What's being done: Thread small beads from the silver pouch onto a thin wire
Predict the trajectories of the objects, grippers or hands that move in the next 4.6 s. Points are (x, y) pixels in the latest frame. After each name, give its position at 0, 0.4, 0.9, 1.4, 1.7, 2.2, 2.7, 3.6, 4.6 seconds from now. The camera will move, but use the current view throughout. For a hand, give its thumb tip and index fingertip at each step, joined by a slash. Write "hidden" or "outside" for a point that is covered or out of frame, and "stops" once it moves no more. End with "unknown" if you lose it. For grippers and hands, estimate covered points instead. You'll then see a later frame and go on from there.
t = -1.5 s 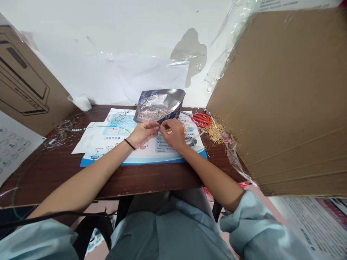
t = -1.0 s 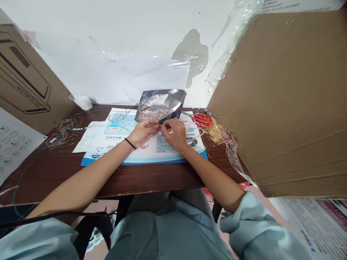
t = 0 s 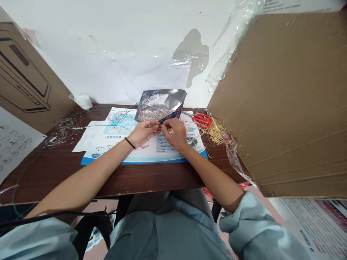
left hand: (161, 127)/(158, 124) (161, 127)/(159, 125) (161, 127)/(159, 125) (162, 126)/(160, 125) (162, 125)/(160, 128) (145, 111)/(143, 114) (152, 117)/(148, 121) (145, 119)/(148, 122) (154, 119)/(152, 119)

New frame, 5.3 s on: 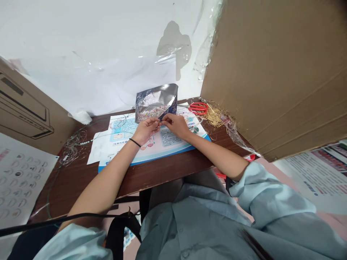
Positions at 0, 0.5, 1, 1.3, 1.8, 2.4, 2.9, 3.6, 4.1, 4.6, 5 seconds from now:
left hand: (161, 123)/(158, 121) (161, 123)/(159, 122) (161, 121)/(158, 122) (162, 122)/(159, 122) (163, 123)/(160, 123) (162, 121)/(160, 124) (163, 121)/(161, 126) (139, 114)/(137, 113) (125, 108)/(126, 112) (155, 116)/(154, 120) (158, 121)/(157, 127)
right hand: (163, 121)/(162, 122) (163, 122)/(163, 125) (162, 123)/(162, 126) (162, 123)/(162, 126) (162, 123)/(163, 126) (161, 124)/(159, 123) (162, 122)/(160, 125) (163, 123)/(163, 125) (163, 129)/(161, 130) (162, 119)/(160, 121) (159, 124)/(158, 125)

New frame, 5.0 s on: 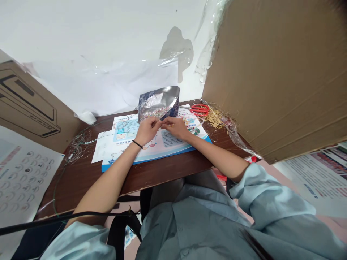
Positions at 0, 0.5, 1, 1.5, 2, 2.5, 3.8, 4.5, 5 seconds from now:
left hand: (160, 122)/(159, 128) (160, 123)/(159, 129) (152, 120)/(153, 125) (156, 126)/(156, 125) (155, 126)/(157, 124) (148, 118)/(150, 116) (161, 123)/(161, 121) (164, 123)/(161, 123) (164, 124)/(161, 123)

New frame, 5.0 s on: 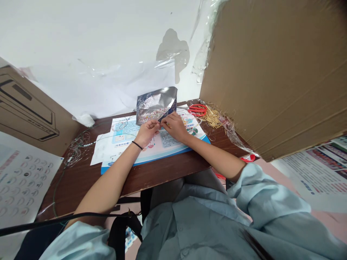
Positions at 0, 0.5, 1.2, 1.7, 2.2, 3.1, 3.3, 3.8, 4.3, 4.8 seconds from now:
left hand: (163, 125)/(159, 125) (162, 124)/(159, 124) (163, 124)/(159, 124) (163, 125)/(159, 125) (162, 123)/(159, 125) (163, 124)/(160, 128) (161, 121)/(157, 126) (135, 111)/(135, 115) (142, 109)/(141, 117) (160, 124)/(159, 128)

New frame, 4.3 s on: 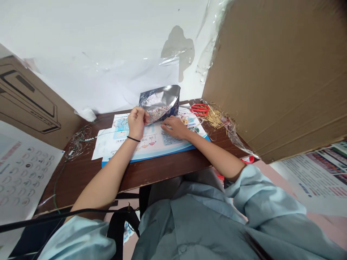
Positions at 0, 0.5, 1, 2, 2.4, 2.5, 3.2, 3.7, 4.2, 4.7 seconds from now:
left hand: (145, 106)/(143, 113) (162, 121)/(161, 125) (157, 125)/(155, 129) (161, 120)/(159, 119) (165, 124)/(163, 122) (164, 124)/(163, 121) (165, 124)/(162, 121) (165, 123)/(162, 121) stops
right hand: (162, 126)/(163, 129) (162, 123)/(162, 124) (164, 122)/(165, 124) (167, 117)/(165, 120) (166, 118)/(164, 122) (166, 119)/(164, 123) (165, 120)/(164, 124) stops

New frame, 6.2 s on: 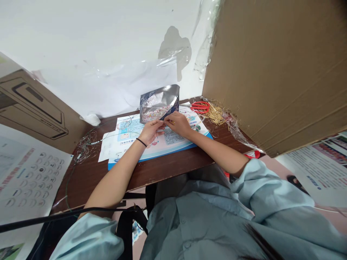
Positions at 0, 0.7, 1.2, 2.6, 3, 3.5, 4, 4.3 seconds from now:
left hand: (166, 121)/(164, 124) (166, 121)/(164, 124) (161, 117)/(161, 121) (161, 118)/(161, 118) (156, 113)/(158, 113) (158, 118)/(159, 117) (157, 112)/(158, 112) (163, 120)/(163, 117)

